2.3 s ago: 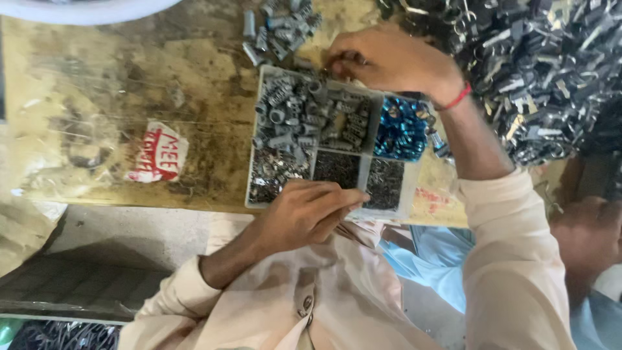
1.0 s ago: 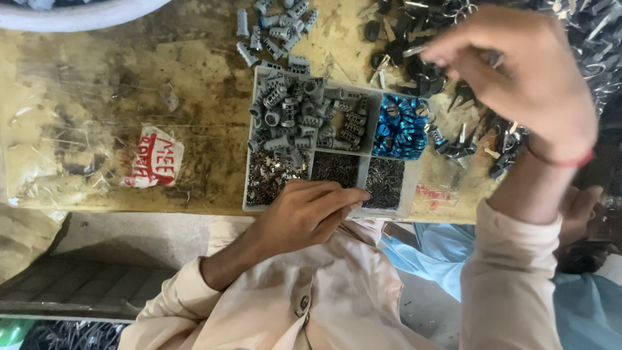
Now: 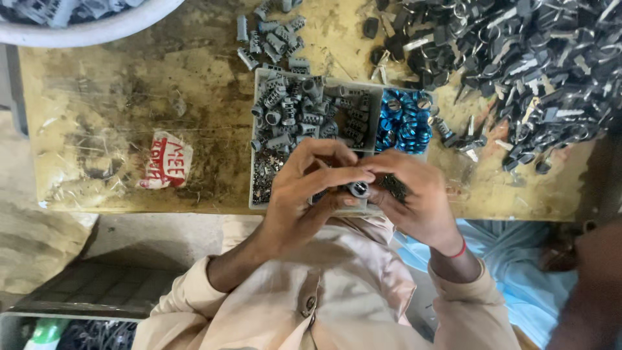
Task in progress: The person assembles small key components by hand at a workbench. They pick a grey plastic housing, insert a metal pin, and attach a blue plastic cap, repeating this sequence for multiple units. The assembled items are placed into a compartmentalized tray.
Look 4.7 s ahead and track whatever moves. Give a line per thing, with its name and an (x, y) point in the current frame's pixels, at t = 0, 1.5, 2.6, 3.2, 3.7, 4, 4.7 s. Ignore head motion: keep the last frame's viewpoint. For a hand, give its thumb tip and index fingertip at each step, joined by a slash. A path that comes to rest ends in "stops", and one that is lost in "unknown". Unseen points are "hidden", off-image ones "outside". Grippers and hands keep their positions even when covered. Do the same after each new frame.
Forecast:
grey lock cylinder with blue cap: (443, 129) (443, 129) (443, 129) (443, 129) (449, 144) (479, 186) hidden
pair of black-headed keys: (467, 143) (467, 143) (467, 143) (467, 143) (476, 161) (500, 175) hidden
grey lock cylinder: (359, 189) (353, 201) (365, 199) (355, 215) (350, 207) (364, 200) (356, 202)
blue cap: hidden hidden (378, 202) (361, 219) (358, 209) (370, 201) (364, 206)
left hand: (355, 199)/(361, 174) (350, 204)/(357, 195) (349, 219)/(368, 208) (350, 223)/(363, 204) (356, 218)/(363, 196) (365, 208)/(374, 184) (357, 218)/(361, 173)
right hand: (371, 189)/(370, 170) (404, 133)/(406, 122) (386, 203)/(378, 192) (376, 226)/(373, 199) (475, 175)/(483, 157) (487, 186)/(494, 176) (386, 213)/(357, 171)

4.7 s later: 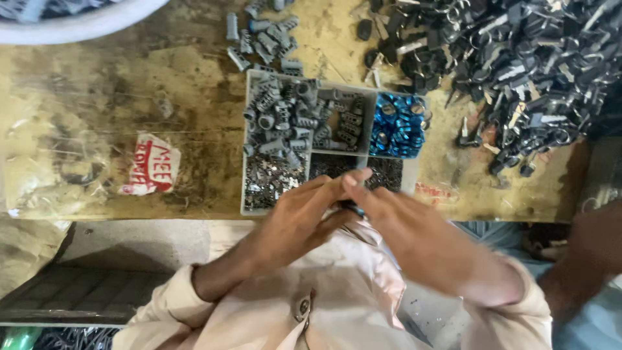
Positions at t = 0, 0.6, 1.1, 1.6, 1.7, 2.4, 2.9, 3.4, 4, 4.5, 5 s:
grey lock cylinder with blue cap: hidden hidden hidden outside (334, 102) (357, 206) (355, 212) (357, 212) (358, 214) (352, 212) (355, 209)
left hand: (350, 222)/(355, 177) (350, 207)/(350, 199) (351, 214)/(353, 205) (344, 205)/(343, 183) (342, 200)/(341, 169) (344, 207)/(358, 192) (345, 214)/(352, 211) (349, 213)/(354, 210) (342, 217)/(354, 199) (334, 212)/(357, 203) (345, 203)/(362, 193)
right hand: (379, 216)/(351, 175) (299, 4)/outside (355, 91)/(351, 71) (310, 4)/(312, 18) (338, 83)/(324, 83) (363, 216)/(363, 191) (358, 217)/(360, 198) (359, 213)/(362, 199) (350, 214)/(366, 199) (363, 228)/(368, 198) (457, 145)/(464, 141)

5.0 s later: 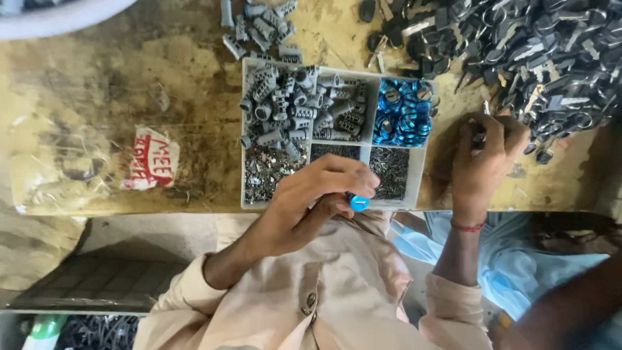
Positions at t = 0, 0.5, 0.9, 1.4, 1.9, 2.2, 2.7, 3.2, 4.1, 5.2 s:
grey lock cylinder with blue cap: (358, 202) (370, 201) (364, 200) (366, 198) (363, 217) (380, 195) (444, 108) stops
pair of black-headed keys: (478, 134) (433, 217) (378, 204) (378, 198) (391, 196) (399, 194) (461, 111) stops
grey lock cylinder: hidden hidden hidden hidden hidden hidden hidden (327, 11) (358, 186) (348, 196)
left hand: (348, 195)/(365, 185) (353, 208)/(374, 188) (353, 214)/(370, 177) (352, 211)/(360, 186) (347, 225)/(364, 204) (351, 195)/(361, 170) (355, 195)/(365, 184) (350, 184)/(361, 169) (345, 191)/(359, 171) (356, 209)/(355, 191)
right hand: (469, 132)/(476, 128) (439, 191)/(433, 186) (386, 206)/(388, 191) (387, 203)/(392, 191) (382, 226)/(353, 189) (391, 207)/(403, 158) (466, 68)/(453, 52) (330, 22)/(325, 14) (389, 209)/(373, 183) (406, 114)/(409, 100)

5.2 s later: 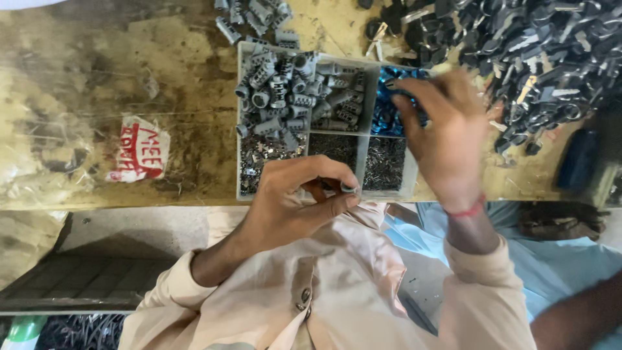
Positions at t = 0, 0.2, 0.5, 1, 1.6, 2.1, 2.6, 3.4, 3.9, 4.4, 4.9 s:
grey lock cylinder with blue cap: (444, 97) (444, 97) (444, 97) (444, 97) (444, 97) (443, 100) (368, 166) hidden hidden hidden hidden
pair of black-headed keys: (460, 100) (460, 100) (460, 100) (460, 100) (460, 100) (467, 105) (390, 180) hidden hidden hidden hidden
grey lock cylinder: (346, 188) (345, 189) (356, 184) (356, 179) (363, 197) (358, 193) (354, 191) hidden hidden hidden hidden
blue cap: hidden hidden (422, 98) (398, 161) (381, 179) (366, 195) (361, 194) hidden hidden hidden hidden
grey lock cylinder: hidden hidden hidden hidden hidden hidden hidden hidden (357, 140) (357, 175) (359, 187)
left hand: (354, 200)/(354, 182) (350, 199)/(347, 187) (346, 203)/(355, 195) (339, 198)/(351, 189) (362, 206)/(371, 179) (361, 201)/(365, 177) (355, 201)/(350, 184) (352, 192)/(351, 189) (338, 182)/(326, 138) (344, 183)/(357, 162) (349, 194)/(362, 172)
right hand: (403, 104)/(407, 89) (404, 100)/(412, 94) (427, 102)/(432, 104) (405, 162)/(401, 145) (369, 192)/(372, 171) (475, 113)/(495, 101) (379, 193)/(411, 181) unknown

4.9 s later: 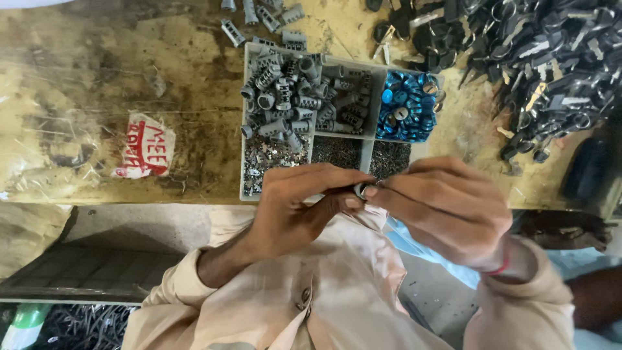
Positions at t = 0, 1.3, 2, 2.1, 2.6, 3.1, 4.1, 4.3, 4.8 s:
blue cap: hidden (404, 125) (373, 180) (372, 187) (370, 191) (357, 187) (367, 182) (365, 191) hidden
left hand: (351, 197)/(365, 175) (355, 199)/(359, 181) (335, 204)/(357, 190) (338, 205)/(357, 192) (356, 200)/(362, 180) (348, 189)/(358, 173) (358, 188)/(369, 167) (341, 196)/(363, 175) (365, 195)/(365, 139)
right hand: (381, 203)/(379, 190) (408, 129)/(413, 114) (383, 193)/(377, 175) (384, 192)/(374, 176) (355, 194)/(365, 164) (469, 101)/(463, 91) (408, 189)/(412, 182) (398, 204)/(389, 186) (472, 157)/(495, 124)

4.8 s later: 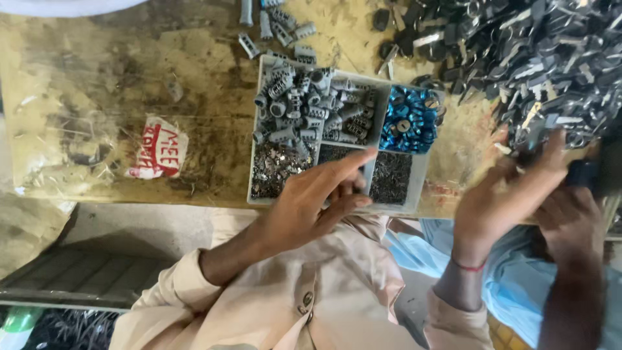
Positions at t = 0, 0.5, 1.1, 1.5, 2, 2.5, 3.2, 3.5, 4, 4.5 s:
grey lock cylinder: hidden (338, 27) (356, 170) (360, 192) (363, 203) (363, 202) (362, 200) hidden hidden hidden
left hand: (367, 203)/(369, 148) (356, 191)/(366, 176) (355, 182)/(363, 159) (345, 193)/(367, 180) (346, 204)/(370, 191) (340, 214)/(361, 201) (349, 205)/(364, 189) (357, 216)/(374, 187) (367, 205)/(366, 190) (347, 214)/(362, 191)
right hand: (470, 169)/(492, 139) (326, 25)/(340, 25) (378, 190)/(374, 170) (381, 222)/(371, 188) (394, 215)/(375, 200) (376, 211)/(357, 197) (383, 200)/(379, 177) (400, 147)/(357, 152) (441, 144)/(347, 114) (384, 172)/(345, 176)

